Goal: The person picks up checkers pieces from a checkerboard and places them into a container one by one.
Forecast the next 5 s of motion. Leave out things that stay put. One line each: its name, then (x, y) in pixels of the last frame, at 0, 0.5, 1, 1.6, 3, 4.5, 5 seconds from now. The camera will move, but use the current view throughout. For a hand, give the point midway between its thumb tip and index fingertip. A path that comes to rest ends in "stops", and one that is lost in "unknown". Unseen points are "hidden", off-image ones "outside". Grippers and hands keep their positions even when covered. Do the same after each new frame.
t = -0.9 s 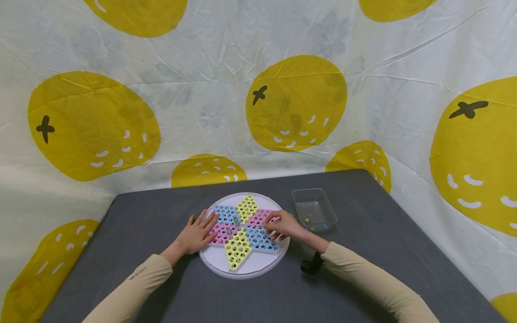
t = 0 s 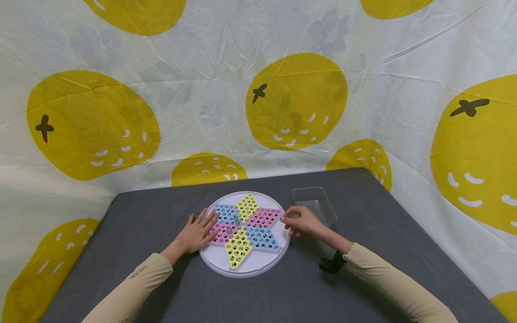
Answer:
small glass marble: (282, 220) (292, 217) (303, 211) (312, 205) (313, 218) hidden hidden
right hand: (288, 221) (299, 217) (310, 211) (319, 206) (323, 203) (294, 210) (281, 211)

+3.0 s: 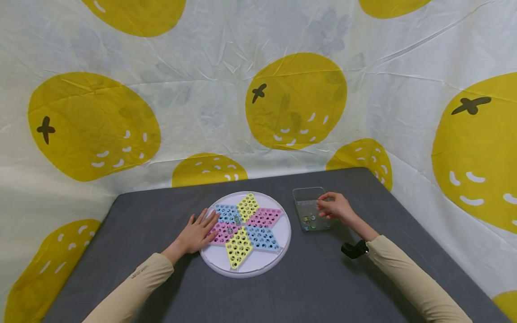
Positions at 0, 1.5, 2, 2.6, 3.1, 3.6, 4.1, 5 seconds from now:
right hand: (323, 203) (295, 210) (281, 211) (265, 216) (253, 221) (246, 226) stops

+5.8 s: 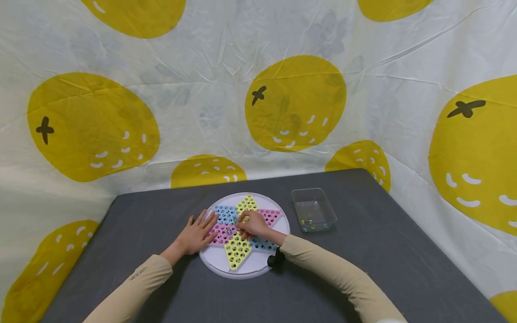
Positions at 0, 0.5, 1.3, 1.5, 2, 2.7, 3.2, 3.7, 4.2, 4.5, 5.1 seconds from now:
bluish glass marble: (237, 224) (237, 224) (243, 226) (244, 226) (249, 226) (263, 224) (276, 217) (290, 213) (301, 208) (308, 204) (315, 199)
right hand: (242, 226) (242, 226) (247, 228) (249, 229) (255, 229) (268, 226) (282, 219) (296, 214) (308, 209) (315, 204) (322, 199)

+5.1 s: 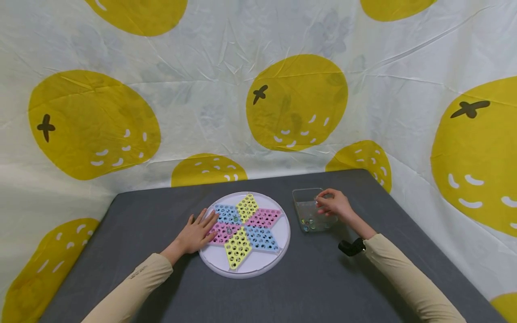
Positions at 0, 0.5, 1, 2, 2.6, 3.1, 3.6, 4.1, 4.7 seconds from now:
right hand: (323, 199) (324, 199) (324, 200) (321, 200) (312, 201) (302, 203) (291, 205) (279, 207) (266, 211)

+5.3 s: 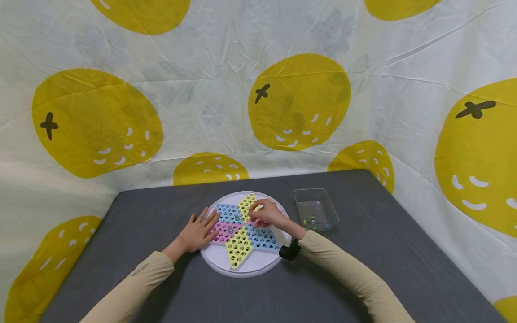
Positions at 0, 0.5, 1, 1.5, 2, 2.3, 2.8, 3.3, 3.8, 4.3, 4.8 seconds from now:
greenish glass marble: (238, 218) (238, 218) (237, 217) (237, 217) (237, 218) (237, 217) (237, 218) (241, 219) (246, 221) (253, 221) (264, 222)
right hand: (253, 215) (245, 217) (241, 219) (241, 219) (241, 220) (241, 220) (241, 220) (244, 222) (250, 223) (258, 224) (269, 224)

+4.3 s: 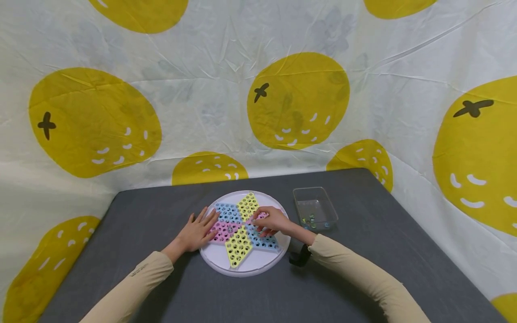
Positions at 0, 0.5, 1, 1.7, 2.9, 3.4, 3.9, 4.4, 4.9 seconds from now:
greenish glass marble: (253, 221) (264, 221) (277, 218) (293, 215) (317, 206) (323, 205) hidden hidden hidden
right hand: (257, 223) (269, 223) (282, 219) (300, 216) (324, 205) stops

